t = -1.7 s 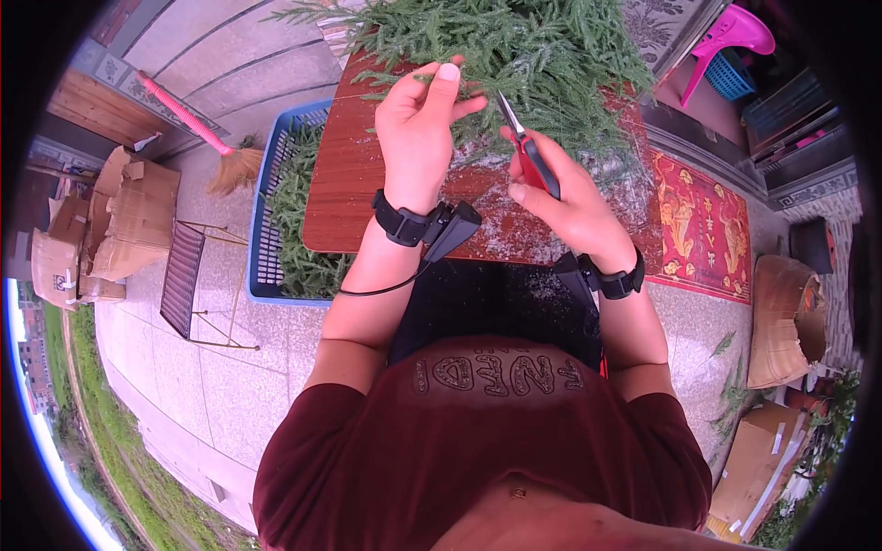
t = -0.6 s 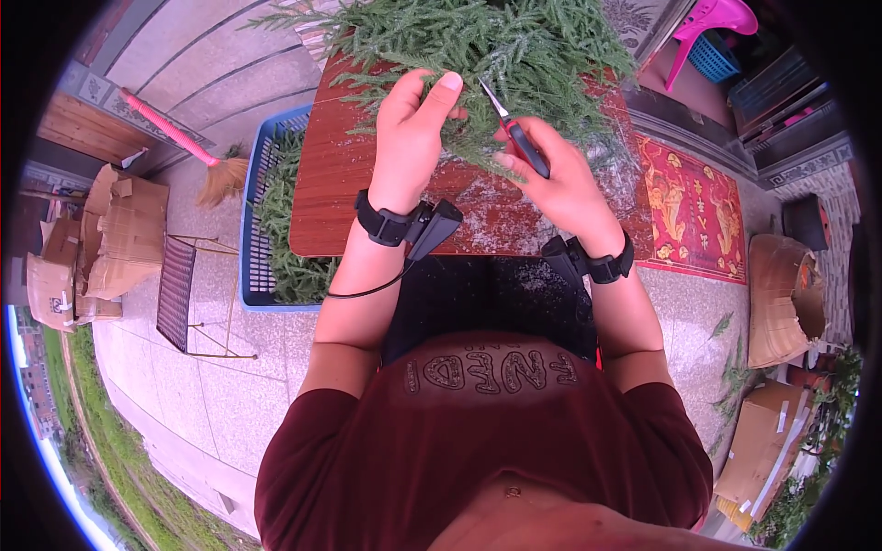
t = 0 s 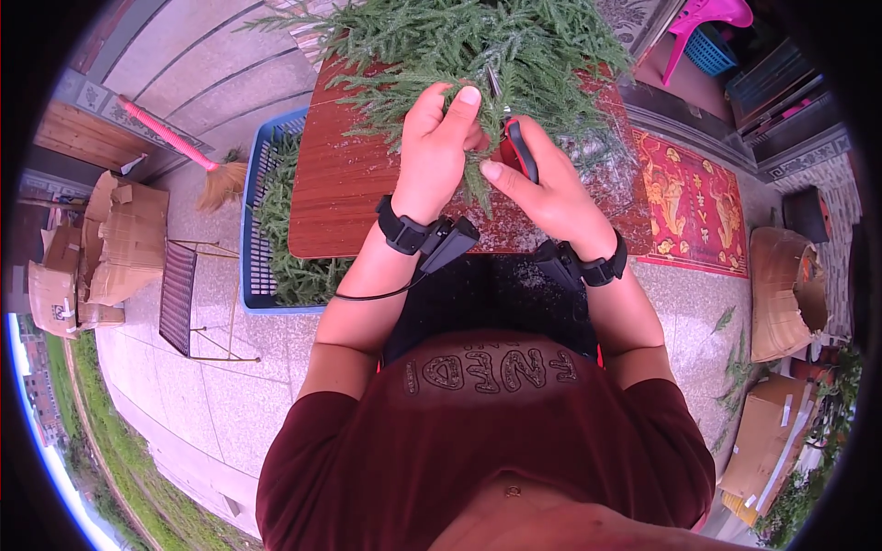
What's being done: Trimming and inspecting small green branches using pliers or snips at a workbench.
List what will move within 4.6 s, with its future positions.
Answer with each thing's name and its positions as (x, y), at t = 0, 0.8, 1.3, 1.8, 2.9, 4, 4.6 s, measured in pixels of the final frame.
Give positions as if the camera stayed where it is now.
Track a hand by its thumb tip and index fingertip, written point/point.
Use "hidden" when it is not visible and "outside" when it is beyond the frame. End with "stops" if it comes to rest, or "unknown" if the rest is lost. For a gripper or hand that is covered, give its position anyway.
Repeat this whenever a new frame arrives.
red and black pliers: (511, 132) (519, 129) (517, 131) (587, 101) (539, 134) (598, 96) (585, 91)
green artificial pine sprig: (482, 135) (491, 135) (479, 122) (508, 128) (503, 105) (521, 105) (515, 101)
left hand: (469, 89)/(474, 105) (475, 93)/(486, 94) (442, 79)/(456, 82) (514, 131)/(516, 104) (490, 104)/(498, 117) (493, 116)/(503, 110) (473, 106)/(486, 98)
right hand: (487, 165)/(505, 146) (505, 165)/(505, 150) (513, 152)/(512, 137) (537, 136)/(554, 97) (522, 137)/(535, 106) (558, 131)/(561, 96) (553, 124)/(556, 94)

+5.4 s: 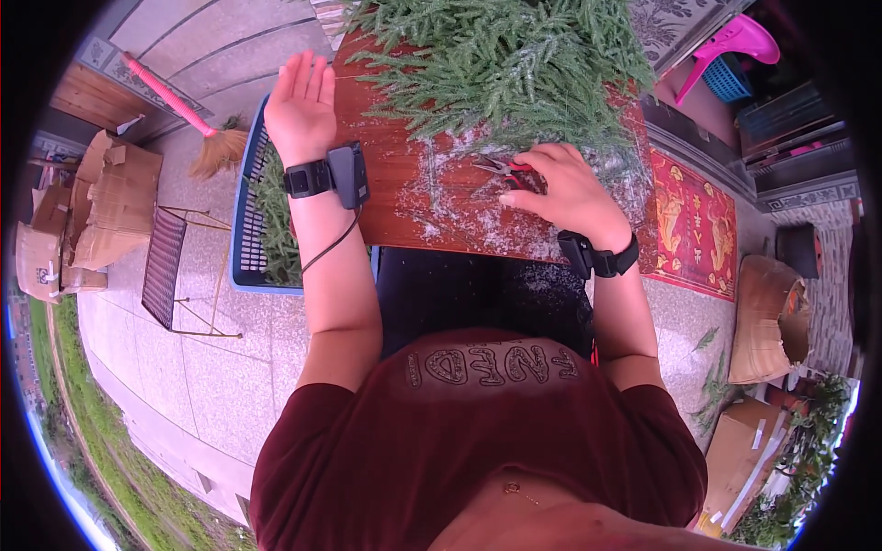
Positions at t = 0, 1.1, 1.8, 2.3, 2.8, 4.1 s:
green artificial pine sprig: hidden (595, 94) (672, 91) (478, 103) (418, 57) (496, 66)
left hand: (281, 73)/(297, 61) (443, 56)/(462, 56) (495, 76)/(511, 80) (437, 56)/(462, 63) (368, 45)/(412, 38) (455, 60)/(526, 80)
right hand: (518, 193)/(528, 157) (595, 98)/(612, 101) (690, 81)/(687, 74) (522, 142)/(504, 132) (546, 120)/(535, 104) (722, 156)/(724, 132)

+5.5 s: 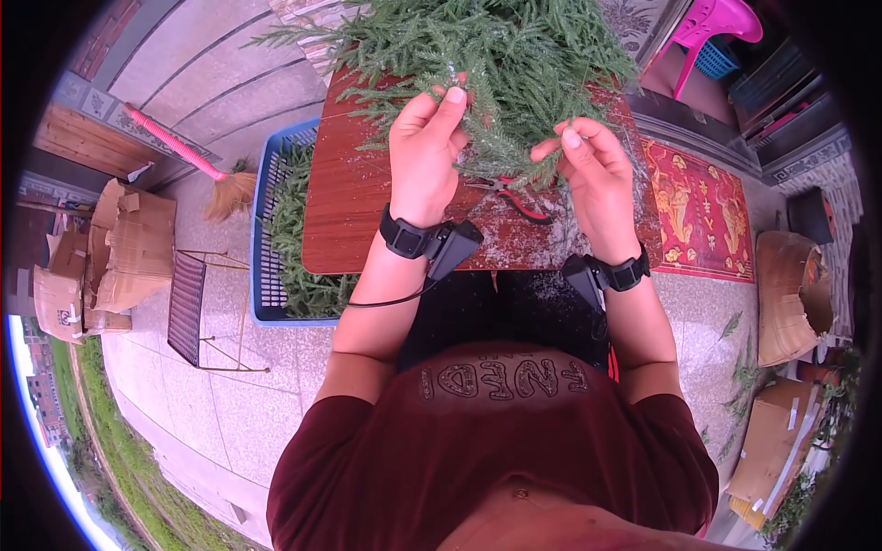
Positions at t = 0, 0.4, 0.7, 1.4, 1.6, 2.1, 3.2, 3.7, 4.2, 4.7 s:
green artificial pine sprig: (475, 110) (521, 149) (530, 156) (535, 156) (534, 157) (535, 165) (534, 167) (539, 166) stops
green artificial pine sprig: (531, 163) (528, 192) (530, 195) hidden hidden hidden hidden hidden hidden hidden
left hand: (456, 94)/(462, 93) (506, 119)/(517, 110) (513, 131)/(524, 123) (527, 134)/(528, 124) (521, 137)/(528, 130) (533, 143)/(544, 144) (528, 134)/(539, 143) (531, 141)/(535, 140) (545, 143)/(552, 155) (536, 138)/(540, 148)
right hand: (574, 136)/(558, 128) (553, 142)/(539, 135) (556, 141)/(541, 137) (560, 136)/(553, 130) (555, 145)/(544, 127) (543, 150)/(539, 135) (553, 143)/(550, 139) (562, 140)/(558, 130) (557, 155)/(550, 140) (559, 146)/(552, 131)

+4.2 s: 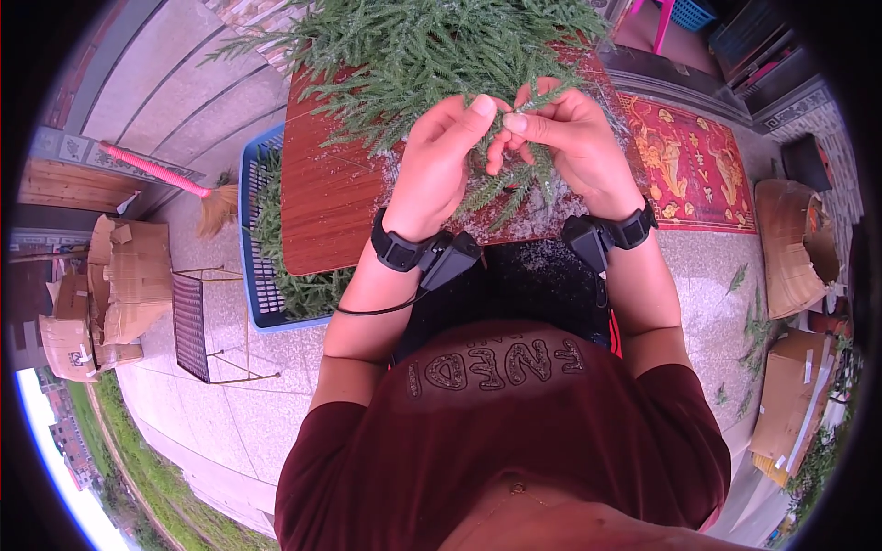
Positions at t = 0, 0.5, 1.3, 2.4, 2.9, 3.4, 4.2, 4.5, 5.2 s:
green artificial pine sprig: (506, 135) (505, 138) (500, 135) (493, 139) (503, 132) (495, 139) (488, 133) (502, 134) (498, 147)
left hand: (501, 109)/(511, 121) (491, 105)/(498, 114) (484, 105)/(491, 111) (491, 118)/(480, 116) (495, 114)/(490, 111) (473, 102)/(486, 113) (481, 112)/(471, 119) (491, 114)/(484, 114) (474, 109)/(488, 118)
right hand: (517, 119)/(509, 105) (518, 110)/(510, 95) (509, 121)/(509, 113) (499, 140)/(508, 136) (533, 115)/(507, 109) (523, 122)/(504, 99) (501, 123)/(503, 132) (516, 109)/(506, 110) (521, 133)/(510, 117)

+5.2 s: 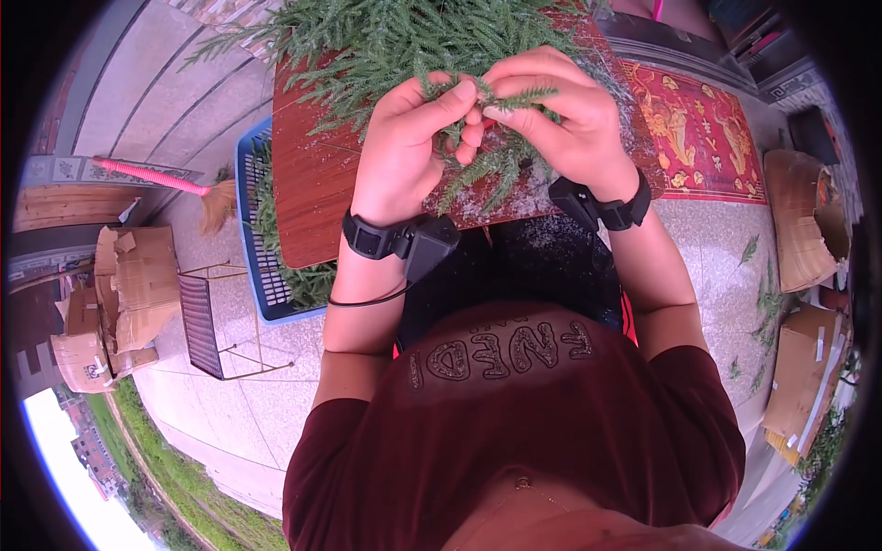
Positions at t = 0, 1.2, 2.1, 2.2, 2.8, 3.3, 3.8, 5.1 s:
green artificial pine sprig: (489, 121) (505, 114) (516, 126) (514, 125) (510, 135) (519, 163) (517, 181) (504, 130)
left hand: (460, 83)/(477, 91) (500, 108)/(488, 97) (492, 108)/(505, 108) (494, 112)/(504, 108) (489, 112)/(498, 110) (507, 151)/(510, 145) (513, 172)/(516, 168) (490, 112)/(490, 98)
right hand: (514, 104)/(501, 88) (520, 93)/(502, 86) (521, 95)/(505, 97) (534, 83)/(510, 85) (529, 101)/(509, 92) (556, 108)/(538, 128) (548, 140)/(530, 170) (519, 83)/(503, 91)

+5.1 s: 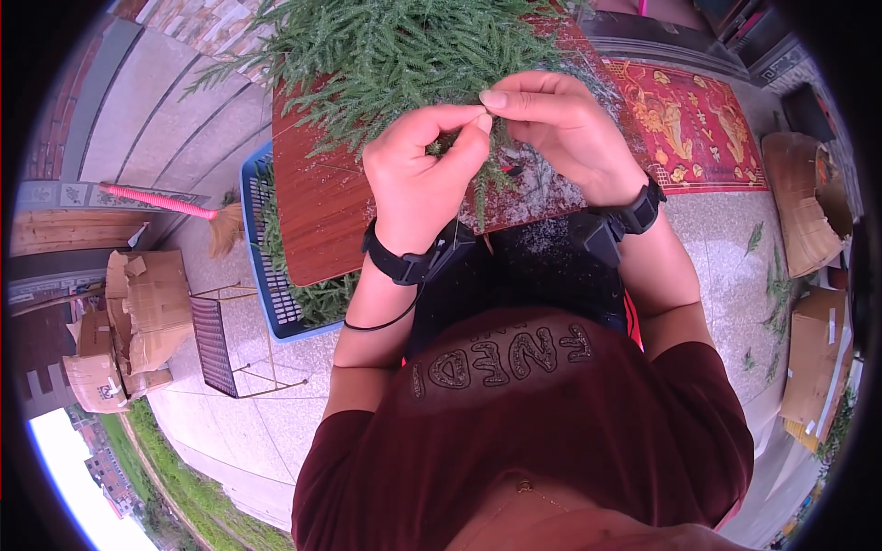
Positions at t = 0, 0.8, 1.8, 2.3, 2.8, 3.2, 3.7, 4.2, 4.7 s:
red and black pliers: (487, 156) (487, 156) (487, 156) (469, 149) (504, 96) (517, 65) (482, 100) (493, 84) (485, 107)
green artificial pine sprig: (488, 141) (499, 132) (488, 126) (416, 75) (382, 72) (369, 67) (388, 69) (447, 89) (434, 91)
left hand: (473, 124)/(472, 111) (471, 107)/(483, 102) (449, 103)/(473, 103) (367, 88)/(374, 78) (341, 88)/(348, 84) (344, 87)/(353, 80) (371, 87)/(382, 80) (433, 98)/(442, 99) (427, 98)/(437, 100)
right hand: (497, 94)/(484, 103) (517, 105)/(499, 104) (506, 79)/(492, 95) (491, 164)/(501, 150) (523, 107)/(503, 113) (512, 71)/(508, 68) (494, 134)/(469, 102) (493, 120)/(484, 89) (484, 132)/(473, 95)

